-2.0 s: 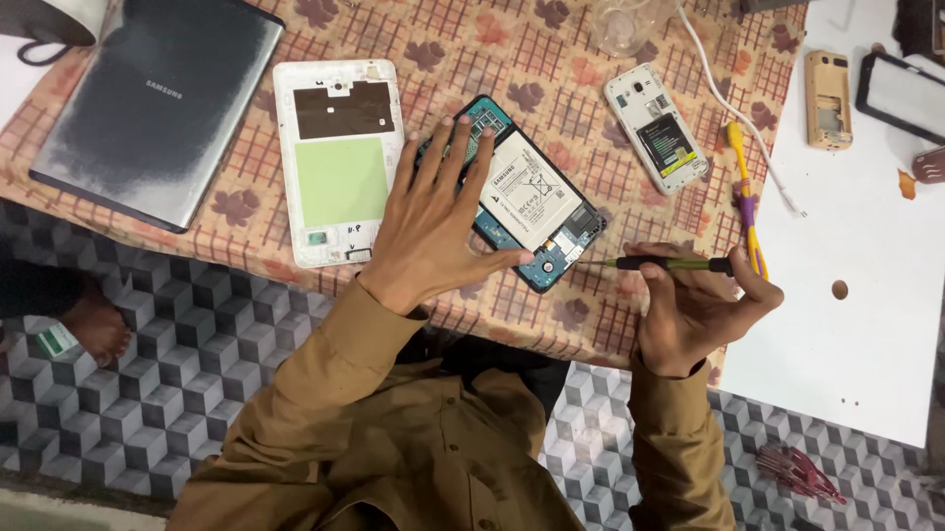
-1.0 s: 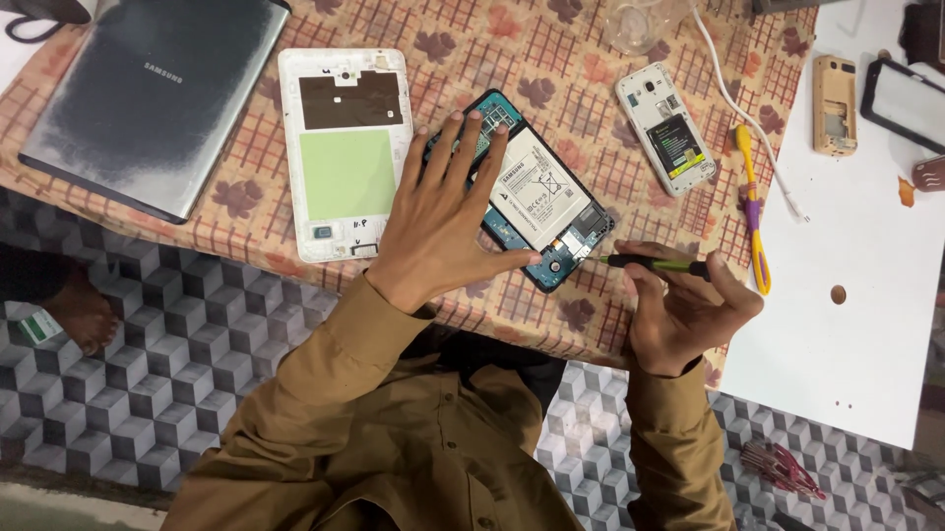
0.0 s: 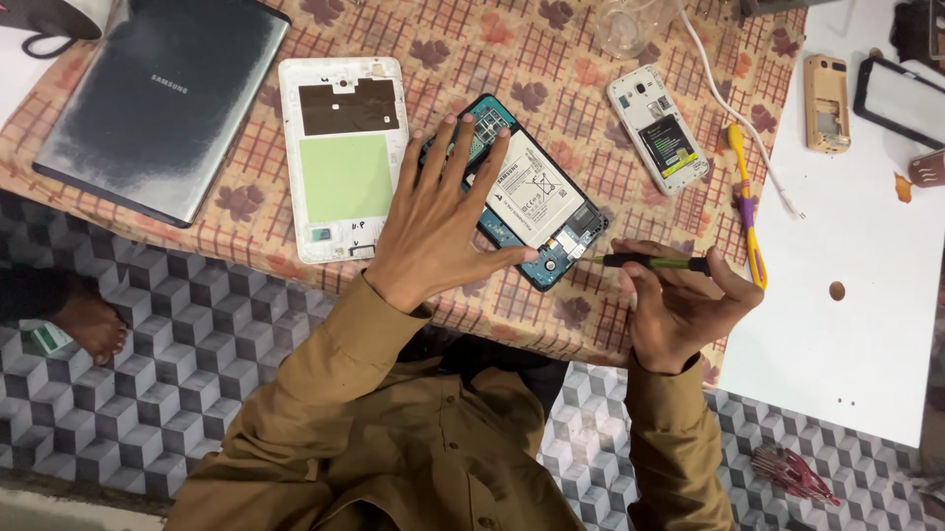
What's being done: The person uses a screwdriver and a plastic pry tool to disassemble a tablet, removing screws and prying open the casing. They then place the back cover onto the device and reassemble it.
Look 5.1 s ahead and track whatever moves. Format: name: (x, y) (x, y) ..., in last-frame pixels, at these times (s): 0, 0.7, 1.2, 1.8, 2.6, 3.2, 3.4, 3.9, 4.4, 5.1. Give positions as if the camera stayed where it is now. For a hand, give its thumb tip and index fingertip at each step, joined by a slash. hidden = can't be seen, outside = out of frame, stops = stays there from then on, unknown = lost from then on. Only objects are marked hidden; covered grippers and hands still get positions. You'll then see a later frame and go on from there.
black and green screwdriver: (650, 261) (662, 266) (653, 267) (656, 266) (654, 268) (651, 268) (669, 259) (658, 252) (644, 256) (654, 251)
right hand: (637, 261)/(713, 250) (645, 264)/(720, 259) (643, 270)/(713, 260) (646, 267)/(719, 258) (651, 269)/(719, 264) (628, 276)/(708, 267) (651, 268)/(735, 257) (640, 263)/(721, 252) (621, 264)/(691, 256) (626, 247)/(711, 236)

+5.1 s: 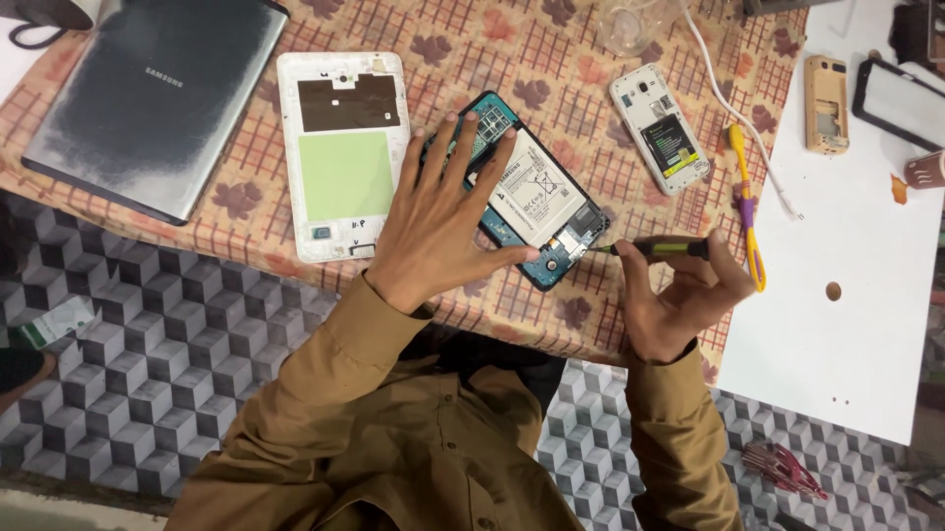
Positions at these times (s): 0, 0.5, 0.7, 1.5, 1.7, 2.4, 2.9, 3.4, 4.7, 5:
black and green screwdriver: (657, 248) (651, 240) (653, 233) (641, 229) (650, 234) (643, 238) (638, 239) (643, 232) (630, 228) (644, 237)
right hand: (629, 243)/(715, 233) (614, 250)/(704, 226) (623, 247)/(706, 218) (603, 247)/(678, 206) (603, 241)/(697, 211) (614, 247)/(692, 222) (605, 234)/(682, 221) (610, 240)/(707, 214) (597, 242)/(671, 215) (620, 248)/(698, 229)

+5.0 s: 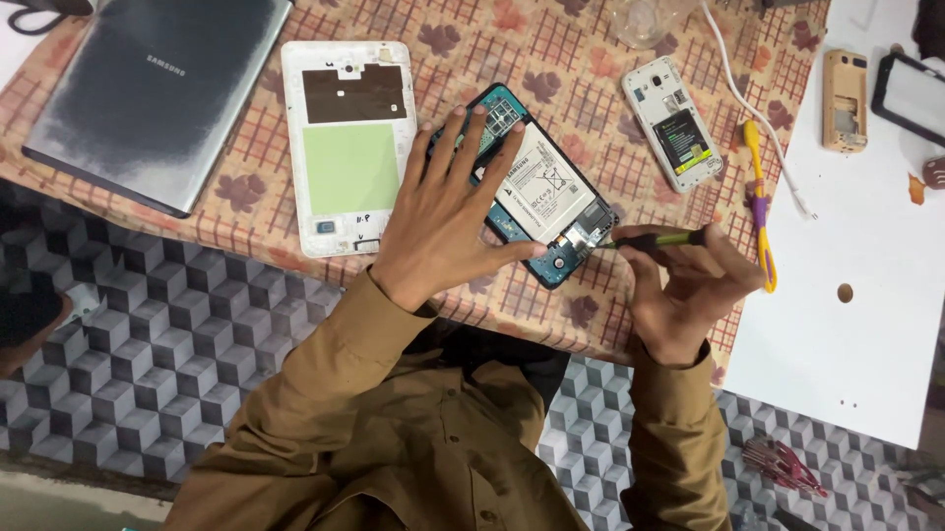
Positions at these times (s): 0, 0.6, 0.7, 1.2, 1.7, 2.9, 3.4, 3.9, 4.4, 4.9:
black and green screwdriver: (656, 239) (663, 234) (667, 238) (661, 244) (665, 238) (687, 233) (666, 220) (668, 224) (664, 223) (661, 218)
right hand: (630, 249)/(714, 233) (632, 241)/(722, 215) (626, 243)/(716, 215) (636, 246)/(724, 233) (641, 243)/(727, 225) (656, 238)/(764, 227) (636, 226)/(720, 219) (640, 227)/(725, 222) (638, 228)/(724, 215) (638, 222)/(718, 215)

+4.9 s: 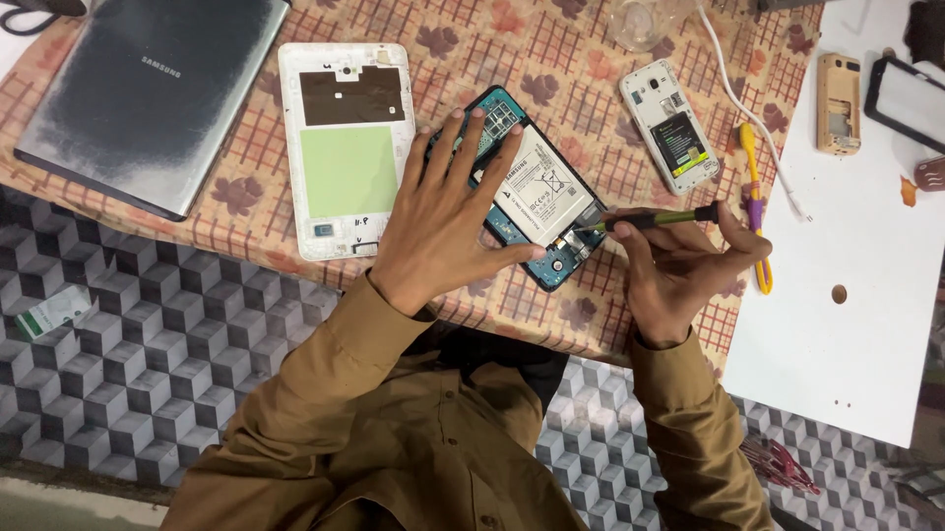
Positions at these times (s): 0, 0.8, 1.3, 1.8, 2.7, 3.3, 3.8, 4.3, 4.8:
black and green screwdriver: (654, 218) (658, 222) (672, 234) (660, 261) (642, 256) (620, 259) (637, 267) (632, 261) (649, 258)
right hand: (631, 223)/(710, 215) (632, 227)/(711, 222) (647, 239)/(733, 231) (632, 262)/(717, 264) (615, 255)/(695, 269) (595, 262)/(674, 285) (613, 264)/(702, 283) (610, 262)/(683, 276) (617, 259)/(706, 269)

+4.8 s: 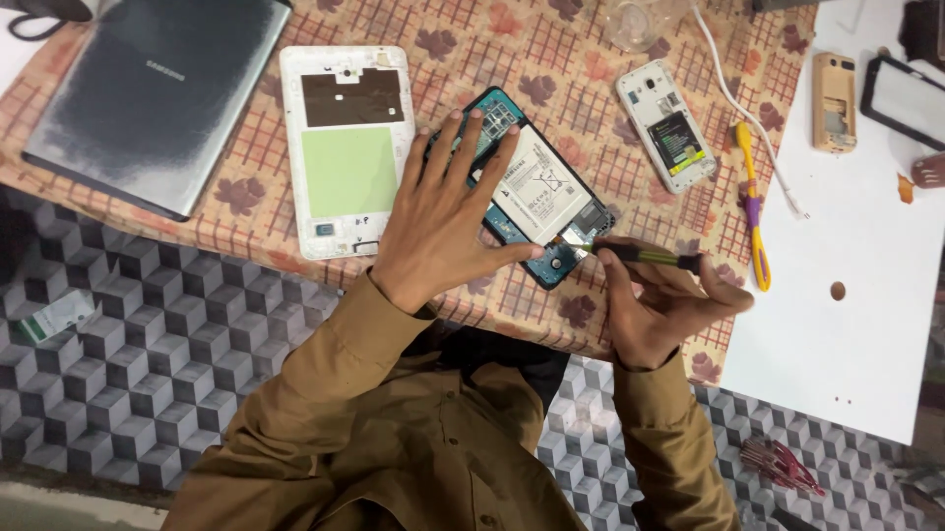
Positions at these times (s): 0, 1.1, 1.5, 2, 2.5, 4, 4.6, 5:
black and green screwdriver: (644, 255) (666, 281) (674, 255) (633, 241) stops
yellow and purple toothbrush: (752, 205) (752, 205) (752, 205) (750, 203) hidden (581, 262) (566, 263) (565, 275)
left hand: (541, 262)/(510, 132) (549, 250)/(550, 242) (550, 270)/(554, 249) (538, 285)/(557, 242) (558, 272)/(565, 220) (549, 269)/(562, 212) stops
right hand: (613, 258)/(700, 266) (656, 269)/(655, 261) (653, 258)/(661, 229) (736, 223)/(753, 202) (715, 267)/(713, 251) (576, 281)/(590, 243) (554, 288)/(565, 253) (553, 302)/(563, 264)

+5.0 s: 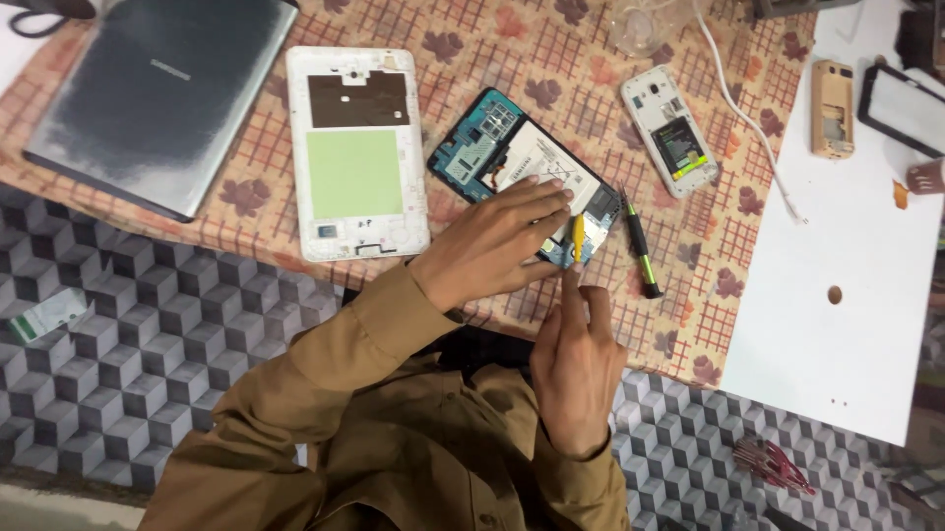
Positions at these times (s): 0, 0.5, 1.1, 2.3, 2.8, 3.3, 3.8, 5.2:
yellow and purple toothbrush: (574, 280) (614, 276) (591, 290) (579, 259) (613, 302) (585, 290) (574, 263) (609, 309)
left hand: (554, 270)/(565, 211) (555, 281)/(587, 225) (555, 274)/(574, 221) (555, 271)/(562, 208) (555, 276)/(578, 228) (554, 278)/(567, 220) (554, 275)/(587, 188) (555, 277)/(578, 228)
right hand: (559, 306)/(570, 267) (611, 299)/(623, 255) (581, 303)/(600, 272) (571, 261)/(579, 233) (607, 314)/(613, 288) (581, 299)/(589, 270) (566, 261)/(573, 230) (598, 323)/(608, 293)

